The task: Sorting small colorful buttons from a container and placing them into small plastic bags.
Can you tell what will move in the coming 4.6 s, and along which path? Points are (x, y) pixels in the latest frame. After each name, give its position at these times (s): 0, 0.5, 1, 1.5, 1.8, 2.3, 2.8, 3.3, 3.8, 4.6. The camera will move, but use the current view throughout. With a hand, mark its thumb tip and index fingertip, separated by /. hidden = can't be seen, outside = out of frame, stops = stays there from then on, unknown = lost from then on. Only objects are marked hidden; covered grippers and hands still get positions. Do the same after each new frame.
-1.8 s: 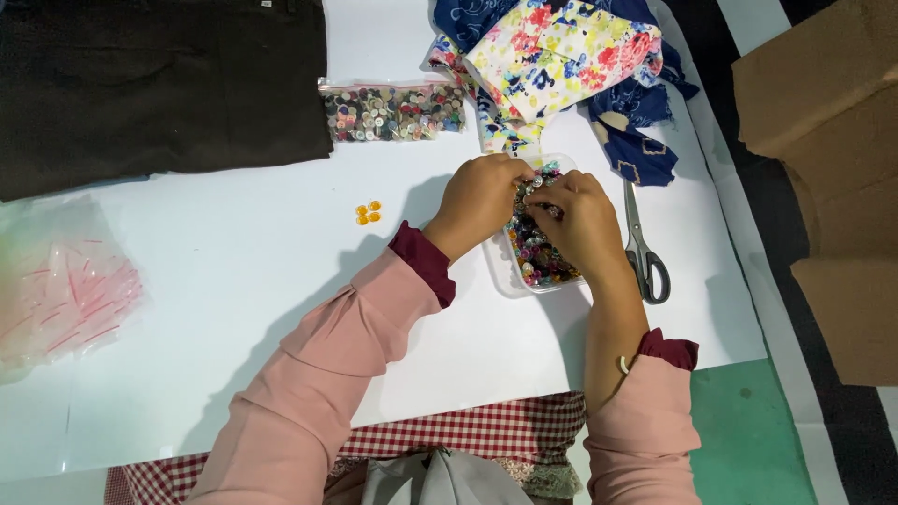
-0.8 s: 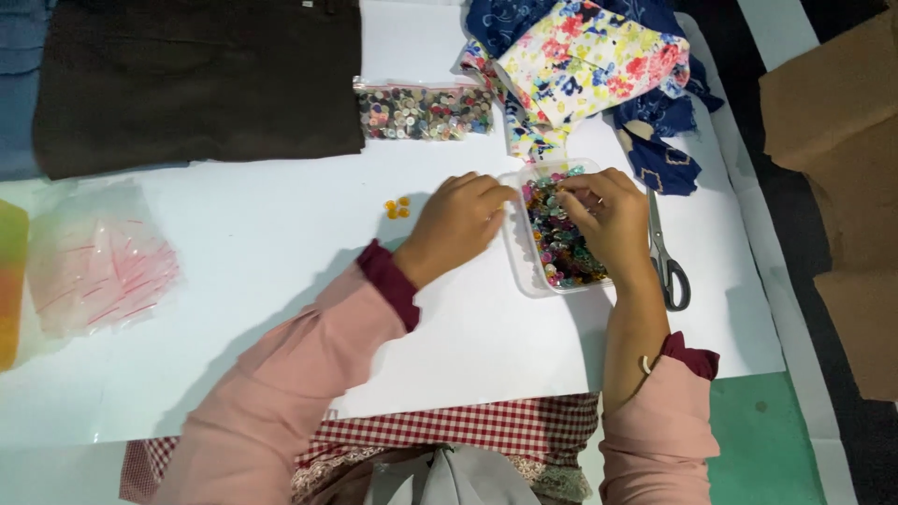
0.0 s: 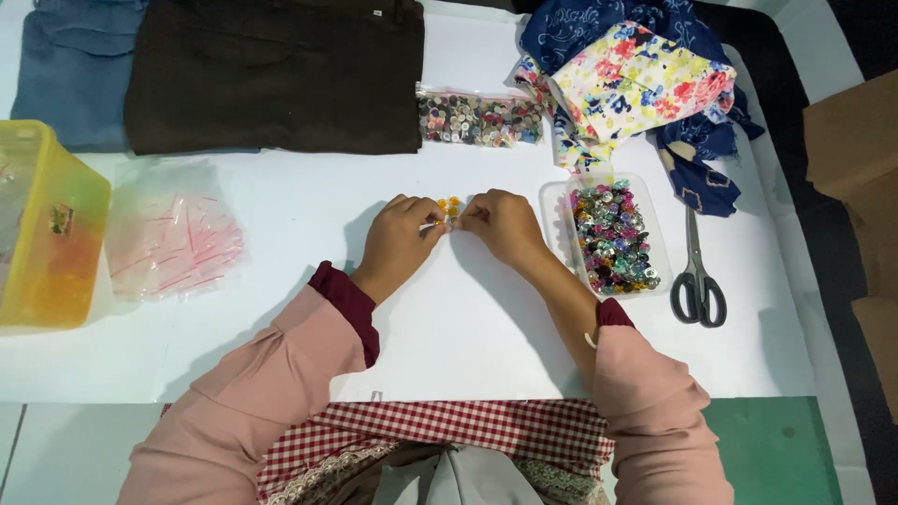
orange button: hidden hidden hidden hidden hidden hidden hidden (540, 197) (436, 230) hidden
left hand: (440, 228)/(439, 219) (441, 231)/(437, 224) (550, 232)/(556, 223) (577, 205)/(575, 203) (575, 208)/(573, 209) (579, 201)/(577, 208) (587, 207)/(583, 205) (536, 202)/(531, 194) (432, 238)/(427, 230) (383, 244)/(381, 241)
right hand: (462, 220)/(464, 219) (468, 222)/(471, 219) (600, 220)/(592, 204) (596, 219)/(592, 210) (601, 215)/(601, 202) (603, 209)/(605, 198) (601, 214)/(601, 202) (598, 199)/(608, 188) (467, 235)/(469, 228) (426, 220)/(423, 208)

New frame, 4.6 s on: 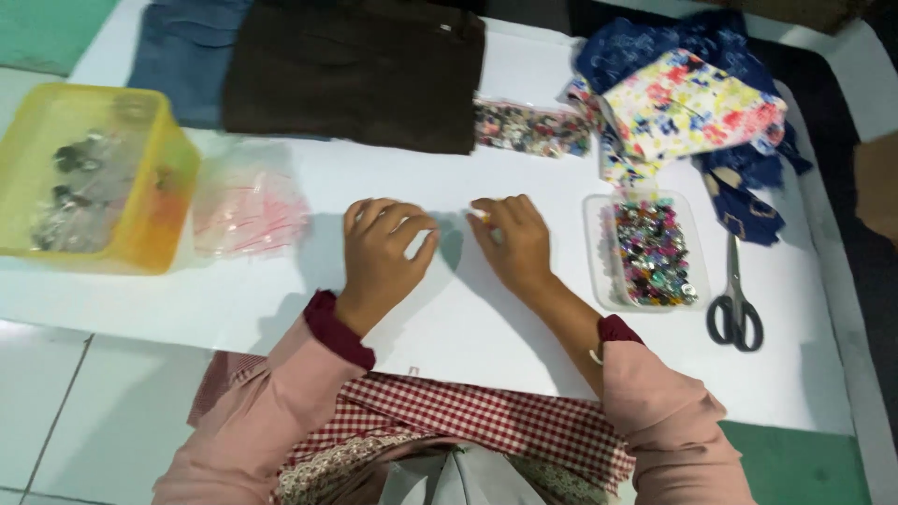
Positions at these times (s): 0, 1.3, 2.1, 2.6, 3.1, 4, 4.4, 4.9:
small clear zip bag: hidden (225, 233) (420, 155) (475, 160) (459, 187) stops
left hand: (433, 232)/(433, 228) (222, 236)/(211, 230) (425, 159)/(410, 161) (477, 177)/(464, 161) (498, 201)/(484, 159) (488, 192)/(478, 161) stops
right hand: (474, 215)/(473, 203) (237, 224)/(225, 221) (426, 151)/(432, 145) (484, 168)/(473, 157) (476, 178)/(471, 170) (495, 207)/(491, 199) (508, 178)/(504, 175) (504, 191)/(501, 180)

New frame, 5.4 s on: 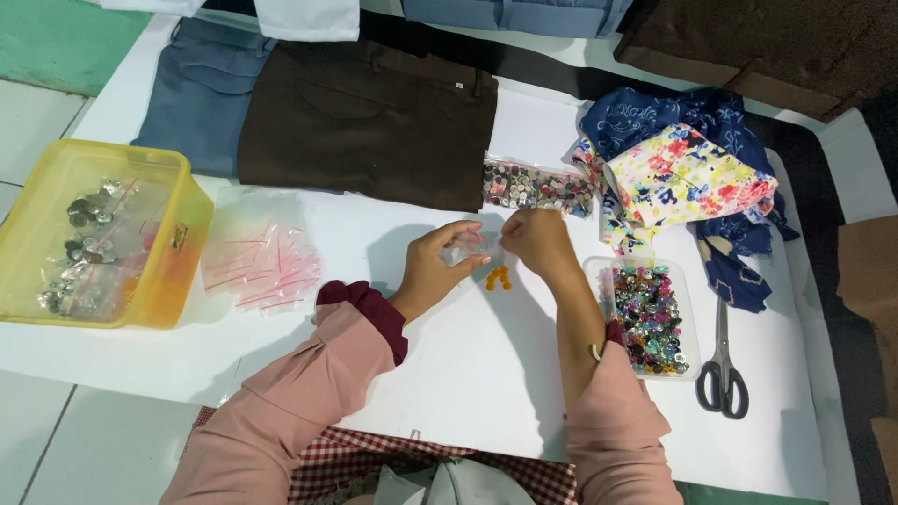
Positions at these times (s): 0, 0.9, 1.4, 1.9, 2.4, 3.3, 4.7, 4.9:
orange button: (507, 286) (507, 286) (507, 286) (507, 286) (507, 286) (507, 286) hidden (504, 241)
left hand: (488, 258)/(482, 226) (484, 260)/(479, 224) (486, 259)/(480, 225) (484, 257)/(475, 228) (478, 256)/(474, 223) (473, 248)/(468, 214) (478, 254)/(477, 223) (477, 255)/(476, 224)
right hand: (504, 243)/(503, 233) (506, 267)/(494, 256) (502, 272)/(491, 266) (477, 241)/(475, 227) (500, 264)/(498, 251) (504, 254)/(498, 249) (510, 282)/(505, 278) (512, 250)/(505, 240)

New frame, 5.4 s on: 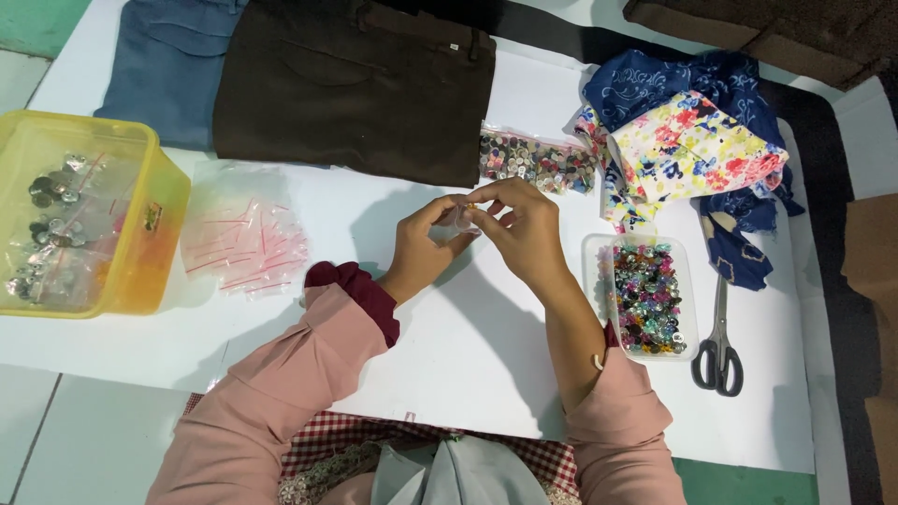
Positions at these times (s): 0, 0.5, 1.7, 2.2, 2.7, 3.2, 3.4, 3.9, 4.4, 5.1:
small clear zip bag: (452, 222) (444, 220) (200, 276) (82, 263) (87, 275) (80, 272) hidden hidden hidden hidden
left hand: (479, 231)/(470, 204) (468, 226)/(460, 193) (234, 274)/(213, 270) outside (46, 273)/(61, 274) (62, 270)/(49, 281) (135, 251)/(112, 251) (518, 273)/(522, 262) (617, 303)/(626, 295) (618, 291)/(621, 300)
right hand: (467, 211)/(469, 197) (461, 228)/(461, 219) (216, 276)/(210, 238) (73, 246)/(72, 245) (122, 264)/(116, 258) (77, 246)/(67, 238) (187, 240)/(175, 232) (566, 279)/(564, 262) (660, 326)/(654, 311) (649, 309)/(649, 297)

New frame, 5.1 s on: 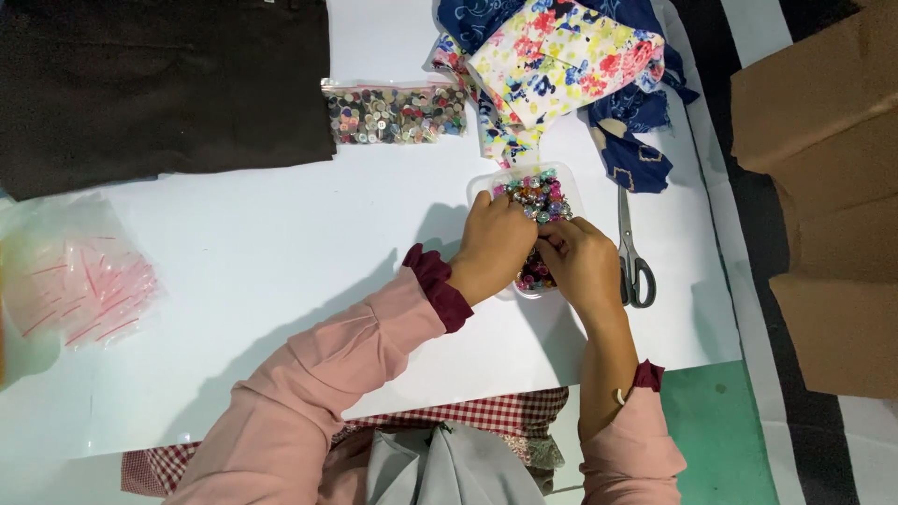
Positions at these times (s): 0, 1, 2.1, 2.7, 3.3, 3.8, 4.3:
left hand: (511, 233)/(515, 241) (521, 254)/(529, 252) (356, 205)/(353, 190) (428, 241)/(435, 226) (518, 279)/(508, 281) (517, 272)/(509, 275) (449, 235)/(441, 235)
right hand: (543, 243)/(540, 232) (547, 272)/(544, 258) (374, 201)/(368, 190) (525, 241)/(515, 227) (541, 270)/(539, 261) (535, 272)/(539, 261) (483, 246)/(486, 230)

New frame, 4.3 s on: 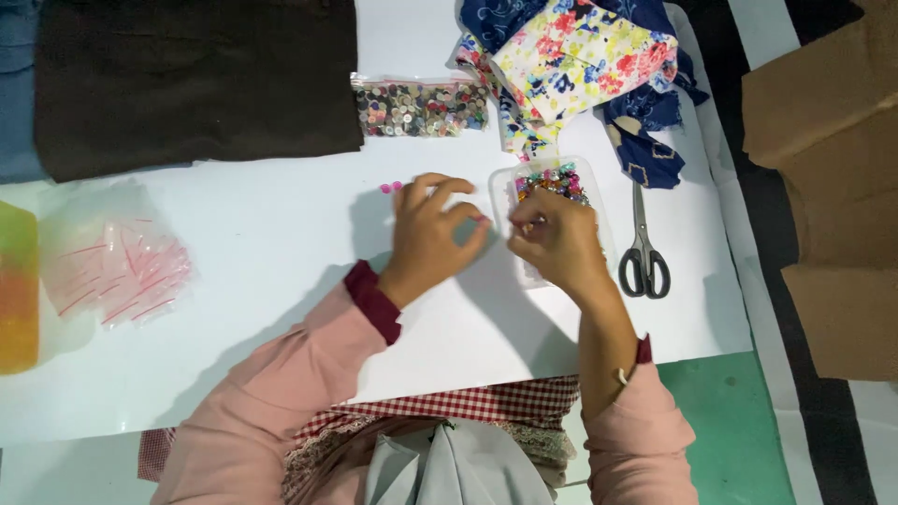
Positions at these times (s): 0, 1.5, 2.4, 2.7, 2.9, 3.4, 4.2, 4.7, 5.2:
pink button: (484, 222) hidden (388, 197) stops
left hand: (480, 222)/(474, 222) (453, 223)/(452, 215) (532, 236)/(531, 243) (536, 232)/(535, 237) (540, 236)/(543, 236) (535, 227)/(545, 216) (388, 209)/(390, 205) (394, 216)/(393, 201) (508, 236)/(513, 226)
right hand: (512, 234)/(515, 218) (503, 205)/(501, 190) (564, 252)/(560, 244) (559, 257)/(558, 245) (557, 257)/(555, 247) (562, 240)/(566, 231) (409, 206)/(409, 200) (425, 205)/(419, 199) (565, 215)/(559, 207)

